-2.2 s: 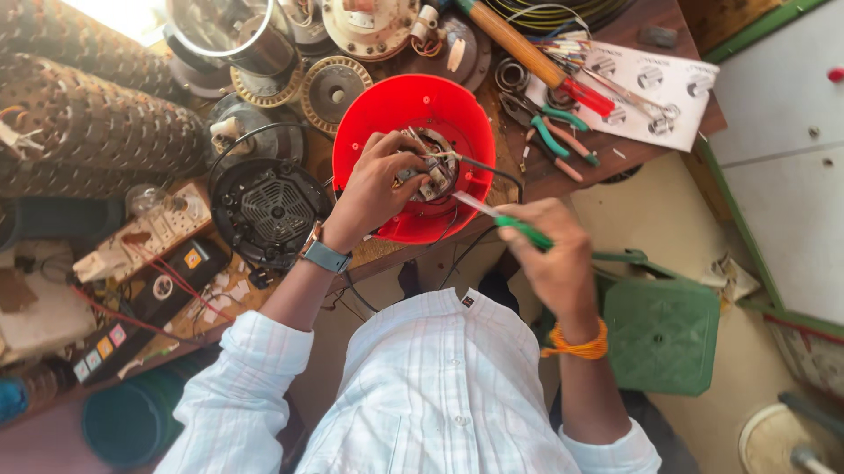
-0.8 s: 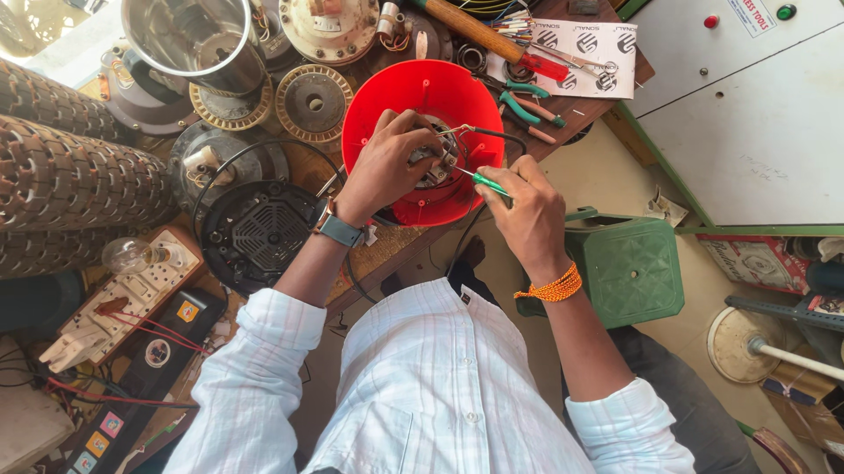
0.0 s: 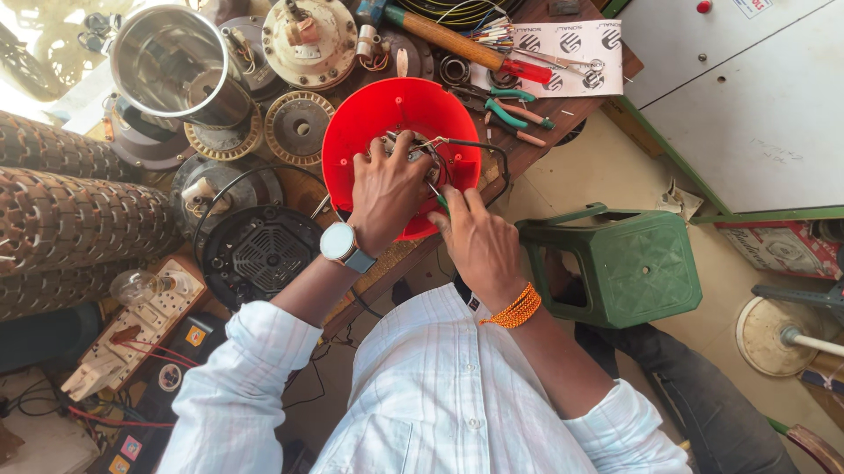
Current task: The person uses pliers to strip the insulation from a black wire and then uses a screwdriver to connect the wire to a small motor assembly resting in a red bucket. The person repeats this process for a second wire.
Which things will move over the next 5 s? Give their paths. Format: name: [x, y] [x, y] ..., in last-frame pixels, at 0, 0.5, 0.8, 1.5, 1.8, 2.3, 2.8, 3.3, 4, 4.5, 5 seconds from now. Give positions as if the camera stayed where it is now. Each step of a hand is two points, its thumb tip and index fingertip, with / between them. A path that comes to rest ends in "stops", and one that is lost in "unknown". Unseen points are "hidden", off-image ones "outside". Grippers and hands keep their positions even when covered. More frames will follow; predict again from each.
small green-handled screwdriver: [440, 199] [437, 200] [437, 201] [452, 168] [455, 165] [450, 195] [441, 190] [461, 195] [463, 136] [468, 141] [468, 141]
left hand: [419, 191]/[424, 165] [418, 182]/[418, 166] [422, 180]/[416, 164] [415, 176]/[413, 163] [421, 173]/[415, 160] [422, 177]/[414, 156] [426, 178]/[411, 157] [428, 176]/[419, 156] [411, 227]/[396, 184] [478, 316]/[453, 293] [546, 236]/[543, 231]
right hand: [436, 217]/[449, 192] [443, 208]/[445, 190] [436, 226]/[450, 198] [457, 165]/[454, 161] [462, 157]/[469, 161] [445, 206]/[455, 187] [434, 203]/[451, 181] [469, 202]/[469, 186] [480, 142]/[483, 125] [476, 157]/[476, 136] [605, 157]/[565, 145]

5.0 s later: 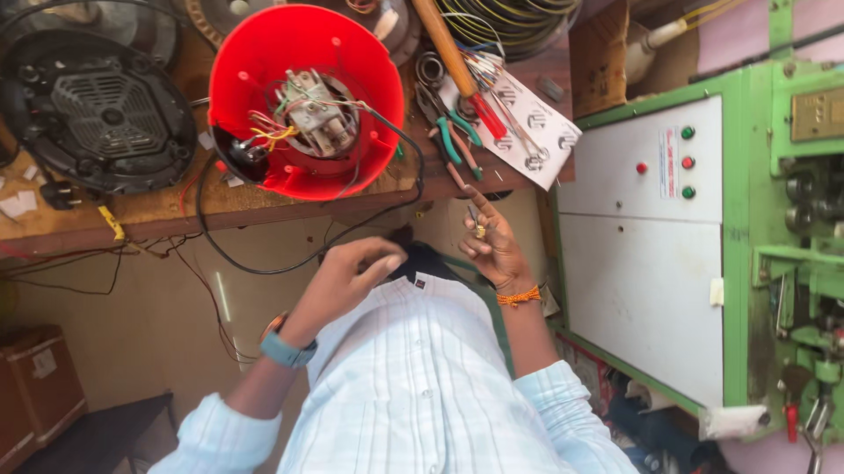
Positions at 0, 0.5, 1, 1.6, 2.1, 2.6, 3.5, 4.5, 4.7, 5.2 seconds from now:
small carbon brush in brass holder: [477, 225] [496, 192] [525, 157] [418, 158] [515, 139] [609, 119] [637, 210] [636, 216] [642, 224] [637, 216]
small grey abrasive stone: [550, 88] [550, 88] [550, 88] [550, 88] [550, 88] [550, 88] [563, 83] outside outside [616, 15]
left hand: [395, 263]/[398, 256] [431, 213]/[438, 219] [466, 172]/[485, 181] [398, 224]/[399, 226] [352, 246]/[359, 244] [538, 159]/[538, 148] [568, 83]/[559, 46] outside outside outside
right hand: [487, 221]/[466, 193] [505, 184]/[493, 173] [529, 147]/[518, 139] [421, 160]/[418, 152] [379, 147]/[379, 143] [638, 104]/[632, 93] [633, 191]/[633, 189] [637, 199]/[633, 197] [644, 199]/[642, 198] [640, 159]/[637, 159]

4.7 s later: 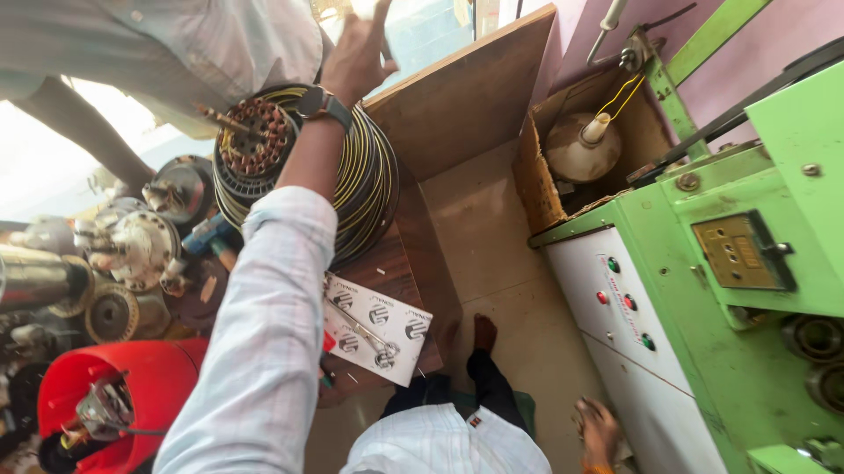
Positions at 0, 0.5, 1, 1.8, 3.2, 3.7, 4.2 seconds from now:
small carbon brush in brass holder: [580, 423] [577, 408] [574, 394] [424, 311] [434, 308] [424, 302] [427, 309]
small grey abrasive stone: [381, 189] [392, 250] [402, 301] [414, 315] stops
left hand: [391, 73]/outside [441, 142]/[425, 124] [422, 315]/[389, 269] [407, 307]/[409, 302] stops
right hand: [576, 387]/[581, 382] [566, 332]/[570, 328] [565, 377]/[565, 369] [418, 310]/[418, 303] [425, 310]/[434, 306] stops

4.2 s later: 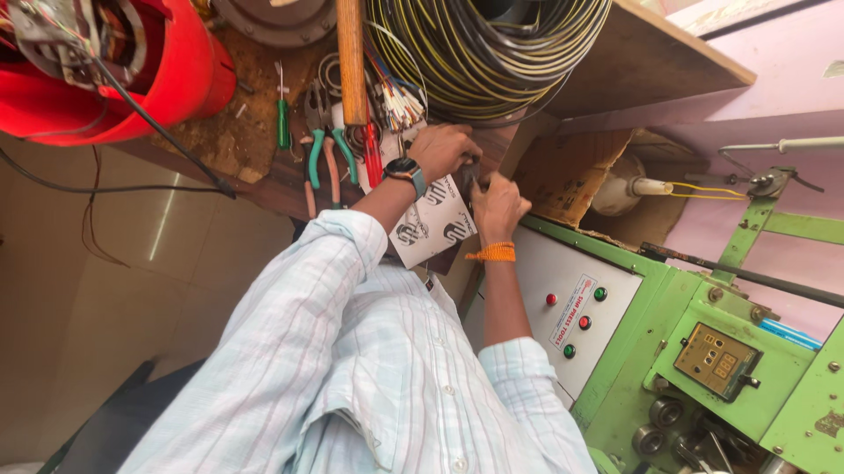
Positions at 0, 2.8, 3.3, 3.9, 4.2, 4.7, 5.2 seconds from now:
small grey abrasive stone: [467, 175] hidden hidden [490, 169] [490, 172] [481, 161] [479, 146]
left hand: [469, 162]/[479, 158] [514, 110]/[502, 116] [489, 147]/[501, 142] [493, 151]/[499, 149] [489, 161]/[496, 155] [488, 152]/[493, 144] [481, 124]/[484, 115]

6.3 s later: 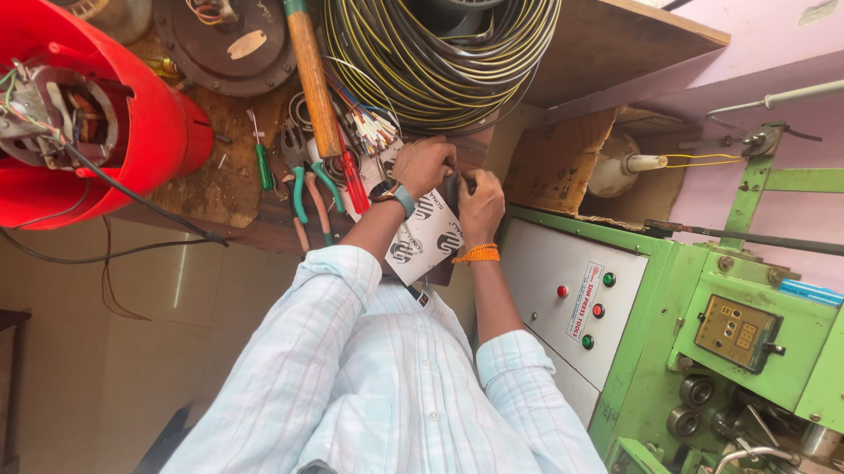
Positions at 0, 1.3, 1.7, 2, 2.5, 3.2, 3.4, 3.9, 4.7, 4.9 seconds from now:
small carbon brush in brass holder: [468, 180] [462, 179] [458, 193] [462, 192] [463, 189] [461, 185] [461, 182] [460, 178] [470, 194] [476, 199]
right hand: [461, 178]/[468, 179] [456, 175]/[464, 174] [450, 192]/[453, 186] [456, 190]/[461, 183] [457, 187]/[461, 184] [459, 185]/[461, 182] [456, 182]/[459, 179] [456, 186]/[462, 184] [459, 194]/[464, 185] [465, 202]/[473, 188]

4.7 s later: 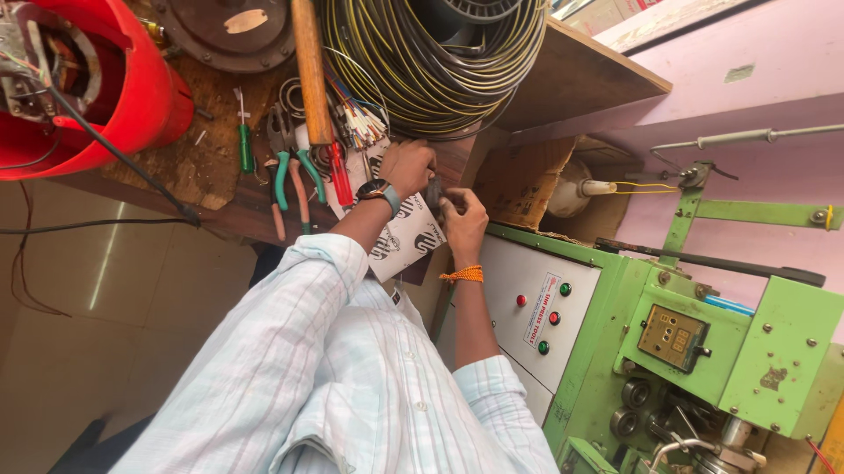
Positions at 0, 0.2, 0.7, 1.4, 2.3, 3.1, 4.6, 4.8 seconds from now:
small carbon brush in brass holder: [452, 200] [458, 206] [442, 196] [441, 202] [438, 196] [439, 179] stops
right hand: [442, 199]/[448, 191] [447, 207]/[456, 195] [437, 199]/[441, 198] [437, 201]/[441, 201] [432, 199]/[438, 197] [435, 187]/[442, 184] stops

